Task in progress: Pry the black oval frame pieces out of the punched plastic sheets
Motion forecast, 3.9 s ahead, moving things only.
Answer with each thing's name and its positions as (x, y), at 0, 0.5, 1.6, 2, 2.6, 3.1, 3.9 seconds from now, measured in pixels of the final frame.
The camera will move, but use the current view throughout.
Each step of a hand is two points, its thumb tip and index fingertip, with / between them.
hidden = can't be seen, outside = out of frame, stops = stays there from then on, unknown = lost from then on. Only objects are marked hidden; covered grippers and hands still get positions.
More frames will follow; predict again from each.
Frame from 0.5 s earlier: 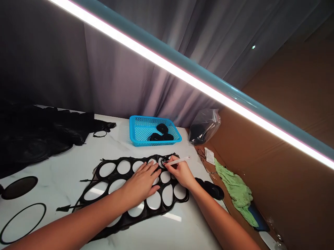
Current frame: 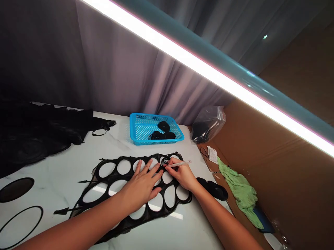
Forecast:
thin metal prying tool: (178, 164) (204, 150) (176, 212) (176, 216) (172, 195) (170, 182) (184, 159)
bunch of thin black oval frames: (165, 161) (192, 149) (159, 199) (159, 200) (174, 176) (153, 180) (169, 159)
left hand: (159, 186)/(164, 172) (156, 186)/(163, 172) (140, 237)/(154, 219) (138, 236)/(154, 219) (135, 236)/(152, 220) (141, 220)/(152, 200) (140, 223)/(153, 203)
right hand: (167, 166)/(171, 171) (192, 149)/(197, 153) (158, 214)/(163, 221) (157, 217)/(162, 224) (179, 179)/(180, 187) (155, 187)/(160, 192) (175, 159)/(177, 165)

